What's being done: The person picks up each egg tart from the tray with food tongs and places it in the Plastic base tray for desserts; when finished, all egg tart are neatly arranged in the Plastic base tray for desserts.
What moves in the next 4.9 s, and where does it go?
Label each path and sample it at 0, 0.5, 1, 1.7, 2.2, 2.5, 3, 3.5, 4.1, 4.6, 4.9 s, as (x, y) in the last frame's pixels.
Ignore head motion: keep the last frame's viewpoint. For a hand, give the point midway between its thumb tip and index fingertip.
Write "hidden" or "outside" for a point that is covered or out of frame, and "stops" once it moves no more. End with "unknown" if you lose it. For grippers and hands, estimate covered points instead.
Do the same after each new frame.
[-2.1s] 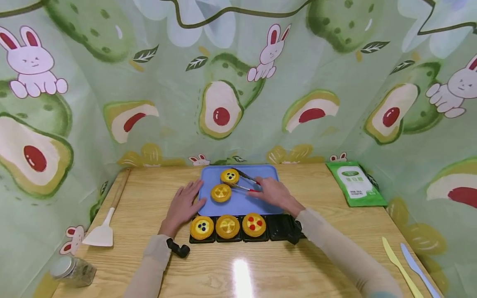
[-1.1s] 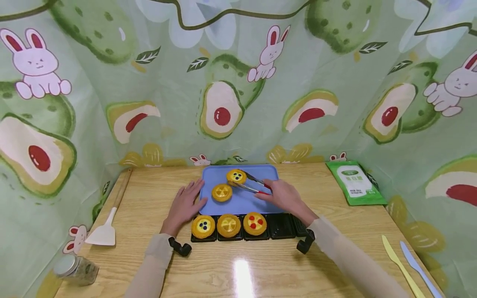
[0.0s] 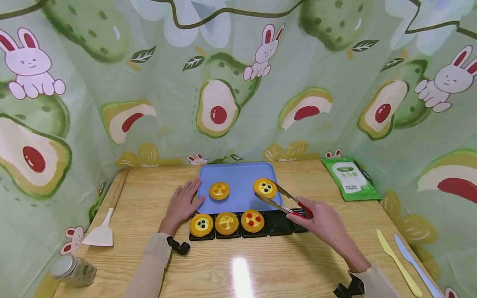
metal food tongs with red handles: (286, 203) (300, 223) (303, 233) (301, 235) (301, 235) (302, 235) (301, 231) (295, 223) (273, 201) (250, 198) (243, 198)
egg tart with blueberries: (265, 188) (277, 205) (280, 216) (279, 219) stops
right hand: (292, 212) (302, 229) (305, 235) (305, 238) (304, 238) (305, 238) (303, 235) (299, 233) (280, 211) (258, 203) (249, 201)

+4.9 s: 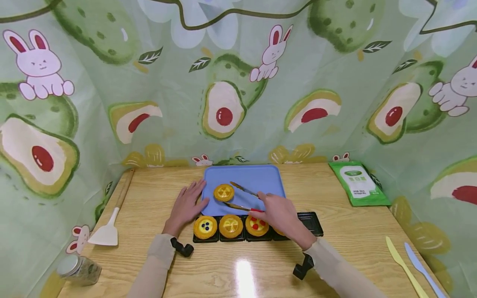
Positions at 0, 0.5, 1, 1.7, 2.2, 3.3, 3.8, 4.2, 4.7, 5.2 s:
metal food tongs with red handles: (247, 200) (244, 198) (242, 198) (243, 199) (245, 199) (271, 211) (301, 220) (321, 228) (333, 240) (333, 242)
egg tart with yellow fruit pieces: (224, 193) (224, 193) (224, 193) (223, 193) (226, 191) (250, 198) (279, 202) (300, 208) (310, 220) (311, 223)
right hand: (254, 204) (249, 201) (247, 202) (248, 203) (251, 202) (277, 214) (304, 227) (323, 241) (334, 252) (333, 250)

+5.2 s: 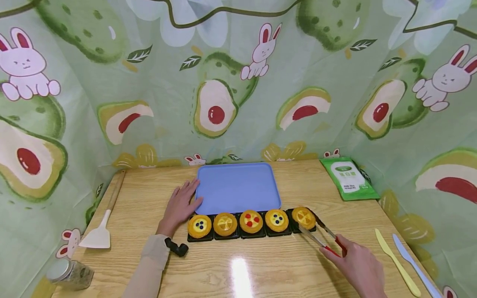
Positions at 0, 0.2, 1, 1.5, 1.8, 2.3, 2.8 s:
metal food tongs with red handles: (325, 236) (325, 236) (339, 227) (331, 194) (323, 183) (315, 182) (311, 184)
right hand: (325, 244) (325, 244) (338, 235) (332, 210) (324, 200) (315, 195) (314, 193)

